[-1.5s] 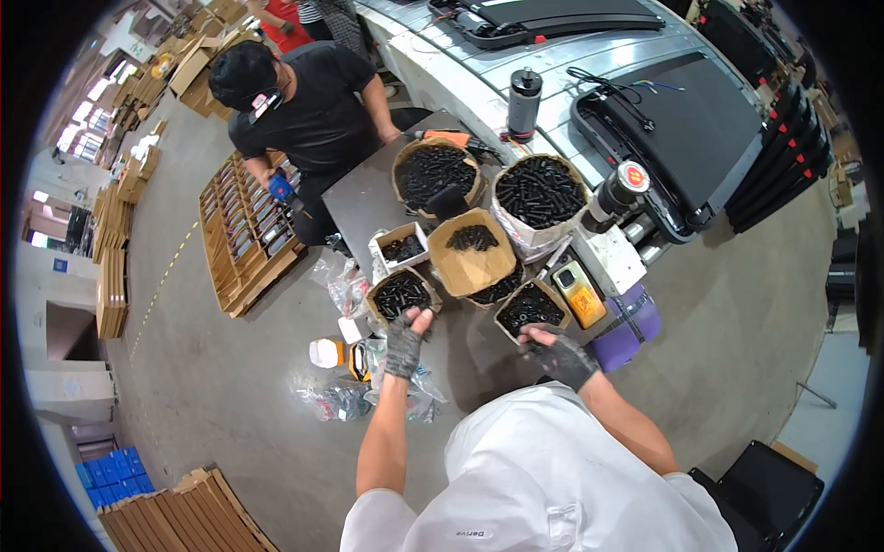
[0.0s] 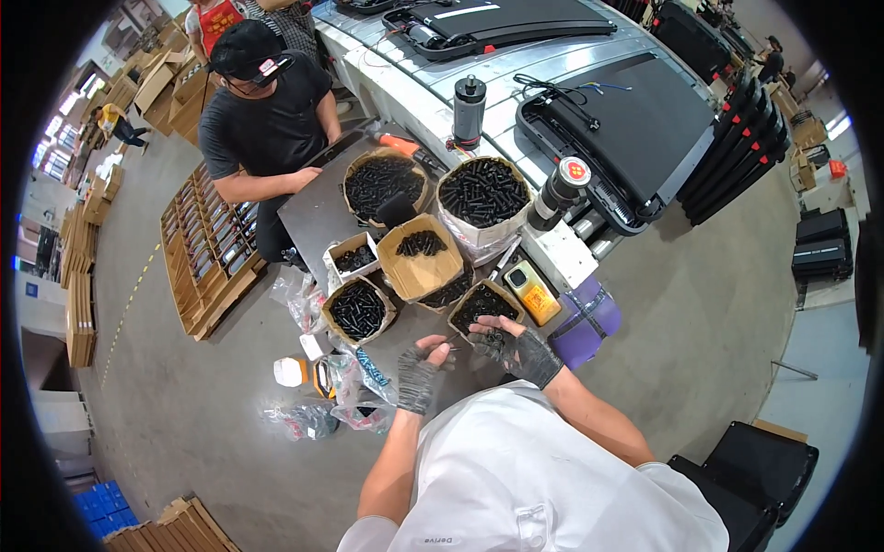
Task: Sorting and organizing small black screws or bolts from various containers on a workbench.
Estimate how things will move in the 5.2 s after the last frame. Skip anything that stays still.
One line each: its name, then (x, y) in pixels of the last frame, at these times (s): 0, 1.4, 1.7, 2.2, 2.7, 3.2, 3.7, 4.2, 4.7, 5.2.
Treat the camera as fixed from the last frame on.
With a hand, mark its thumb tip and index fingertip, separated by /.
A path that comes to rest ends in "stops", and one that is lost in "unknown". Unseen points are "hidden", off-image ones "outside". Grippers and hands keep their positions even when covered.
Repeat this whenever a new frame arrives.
handful of black bolts: (446, 359) (473, 346) (463, 351) (464, 341) (470, 338) (472, 339) (472, 334) (476, 334) (452, 345) (440, 365)
left hand: (447, 345)/(446, 338) (466, 343)/(471, 339) (455, 345)/(461, 340) (458, 337)/(458, 328) (461, 335)/(462, 326) (463, 333)/(468, 326) (464, 327)/(467, 320) (468, 330)/(469, 323) (443, 336)/(446, 330) (432, 358)/(432, 351)
right hand: (504, 317)/(482, 321) (491, 340)/(482, 330) (507, 332)/(499, 317) (492, 333)/(485, 320) (489, 334)/(483, 328) (487, 335)/(482, 332) (494, 324)/(488, 319) (492, 329)/(485, 324) (507, 316)/(499, 311) (482, 321)/(476, 313)

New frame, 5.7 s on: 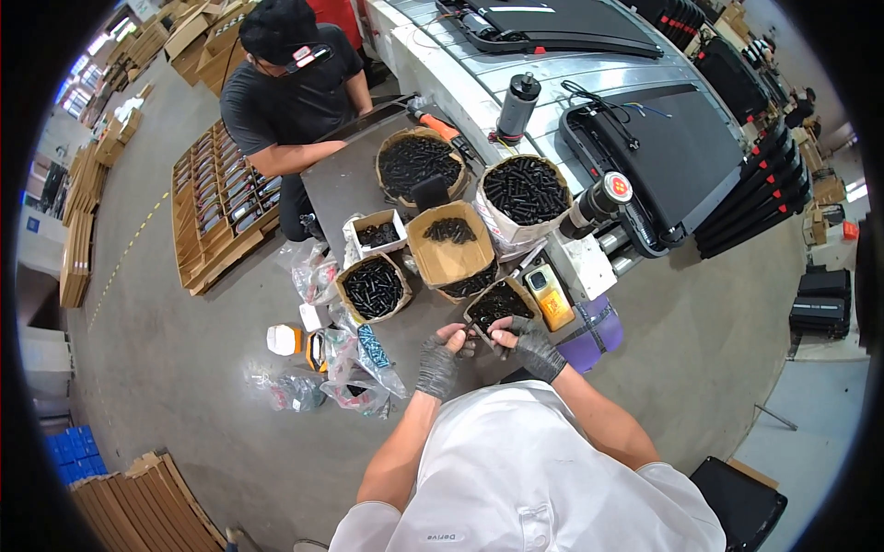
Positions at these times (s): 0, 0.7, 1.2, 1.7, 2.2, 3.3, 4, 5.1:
handful of black bolts: (474, 335) (478, 340) (456, 346) (449, 359) (465, 351) (485, 334) (487, 329) (440, 235)
left hand: (462, 334)/(462, 326) (470, 333)/(472, 326) (449, 336)/(452, 332) (442, 350)/(444, 345) (460, 342)/(462, 335) (480, 334)/(481, 326) (485, 333)/(484, 314) (416, 361)/(416, 352)
right hand: (497, 332)/(492, 331) (490, 344)/(489, 333) (524, 328)/(522, 321) (501, 326)/(496, 318) (507, 316)/(507, 313) (495, 332)/(494, 319) (501, 325)/(497, 315) (442, 234)/(438, 231)

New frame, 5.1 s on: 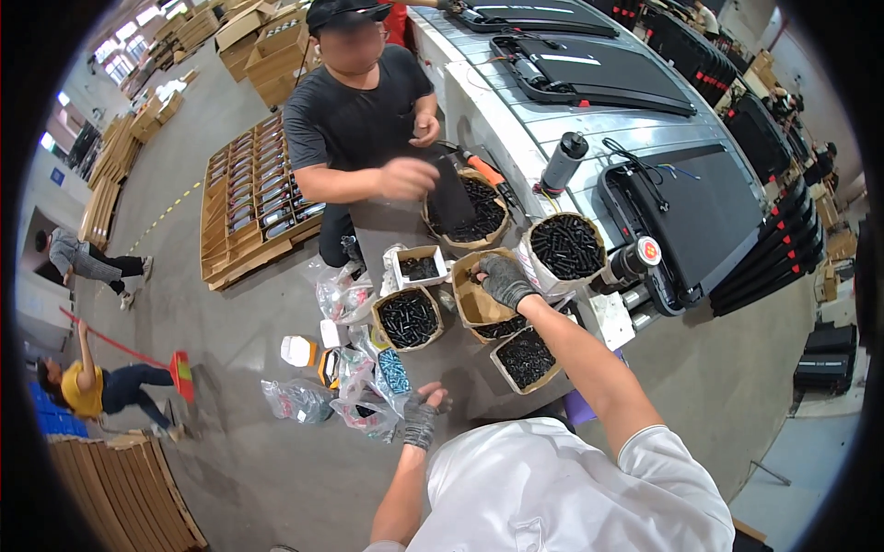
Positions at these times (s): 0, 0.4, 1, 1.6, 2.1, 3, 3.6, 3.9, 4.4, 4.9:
handful of black bolts: hidden hidden hidden (415, 319) (474, 385) (505, 390) (508, 401) (480, 395) (483, 401) (489, 392)
left hand: (440, 392)/(439, 383) (441, 394)/(443, 386) (416, 330)/(415, 314) (421, 323)/(417, 316) (475, 378)/(473, 370) (504, 390)/(503, 382) (506, 403)/(506, 392) (481, 393)/(483, 385) (482, 402)/(484, 394) (488, 390)/(489, 381)
right hand: (481, 275)/(476, 272) (478, 269)/(475, 262) (536, 383)/(533, 379) (534, 390)/(532, 386) (522, 383)/(519, 373) (510, 396)/(512, 389) (517, 404)/(514, 400) (524, 357)/(529, 343) (507, 343)/(514, 334) (531, 363)/(523, 360)

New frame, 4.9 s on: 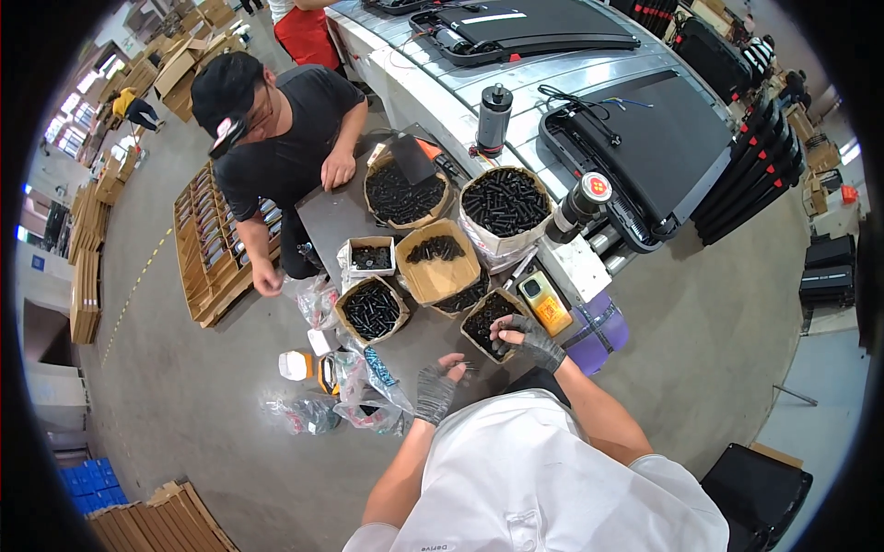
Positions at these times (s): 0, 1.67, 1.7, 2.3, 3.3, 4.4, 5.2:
handful of black bolts: (464, 368) (486, 351) (486, 351) (485, 346) (481, 343) (480, 357) (451, 365)
left hand: (462, 367)/(462, 357) (479, 351)/(486, 345) (480, 351)/(487, 345) (480, 347)/(487, 339) (472, 343)/(472, 334) (472, 349)/(475, 342) (448, 368)/(449, 362)
right hand: (501, 330)/(493, 328) (502, 344)/(493, 341) (502, 344)/(494, 339) (495, 347)/(493, 337) (499, 340)/(491, 328) (487, 361)/(485, 347) (486, 319)/(490, 312)

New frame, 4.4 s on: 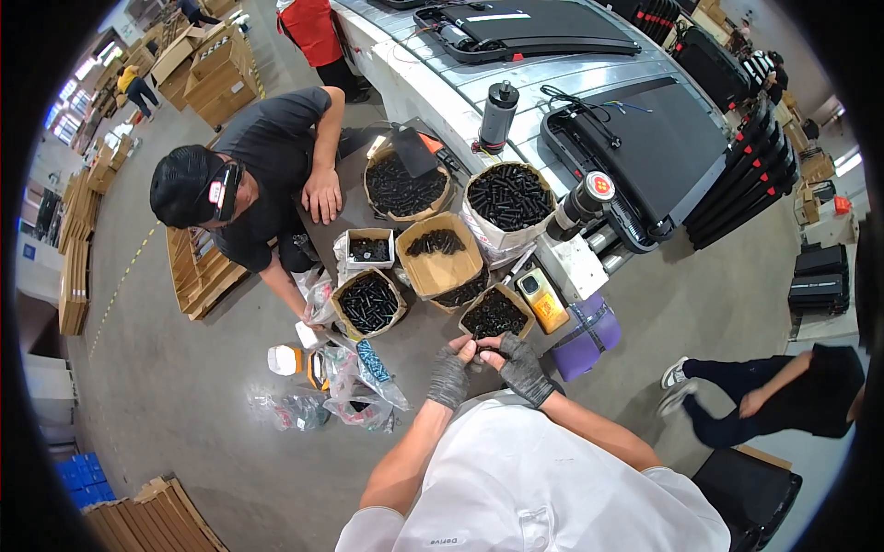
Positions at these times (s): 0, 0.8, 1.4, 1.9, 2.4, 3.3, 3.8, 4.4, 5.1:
handful of black bolts: (478, 352) (447, 360) (460, 344) (462, 326) (433, 336) (450, 339) (456, 336) (463, 326) (441, 242)
left hand: (470, 343)/(472, 337) (445, 363)/(445, 357) (452, 339)/(452, 333) (452, 325)/(454, 318) (428, 337)/(431, 332) (445, 337)/(443, 327) (457, 340)/(451, 327) (467, 337)/(454, 318) (429, 373)/(426, 366)
right hand: (487, 355)/(484, 341) (482, 315)/(486, 308) (475, 339)/(470, 336) (469, 330)/(465, 327) (450, 332)/(442, 328) (461, 339)/(457, 330) (465, 335)/(459, 327) (475, 321)/(469, 313) (443, 244)/(438, 241)

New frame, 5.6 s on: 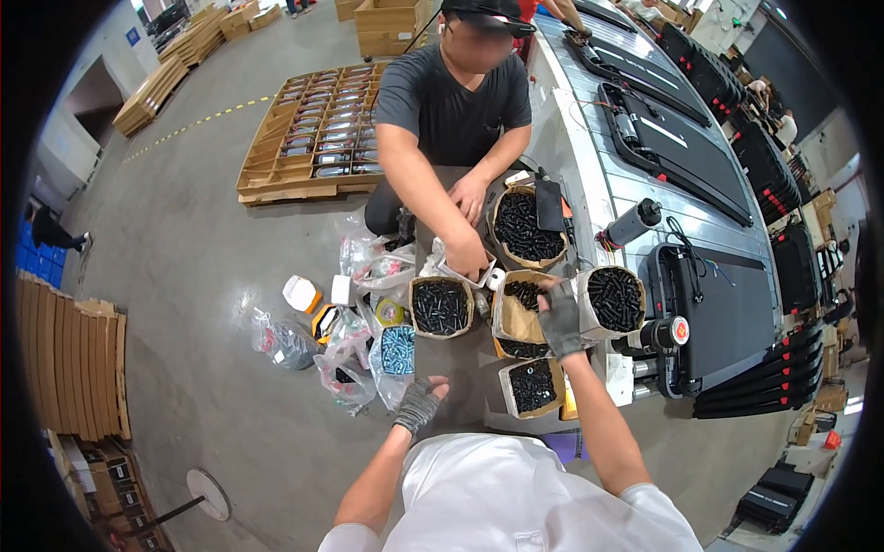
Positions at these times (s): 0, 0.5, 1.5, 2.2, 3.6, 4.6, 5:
handful of black bolts: hidden hidden hidden (453, 307) (520, 396) (520, 396) (525, 402)
left hand: (446, 386)/(446, 380) (440, 319)/(445, 309) (462, 322)/(463, 305) (461, 317)/(463, 308) (516, 398)/(517, 387) (522, 393)/(513, 385) (525, 398)/(518, 387)
right hand: (543, 303)/(544, 291) (532, 421)/(534, 421) (544, 420)/(543, 419) (541, 418)/(541, 418) (526, 399)/(522, 393) (532, 398)/(526, 392) (534, 403)/(525, 396)

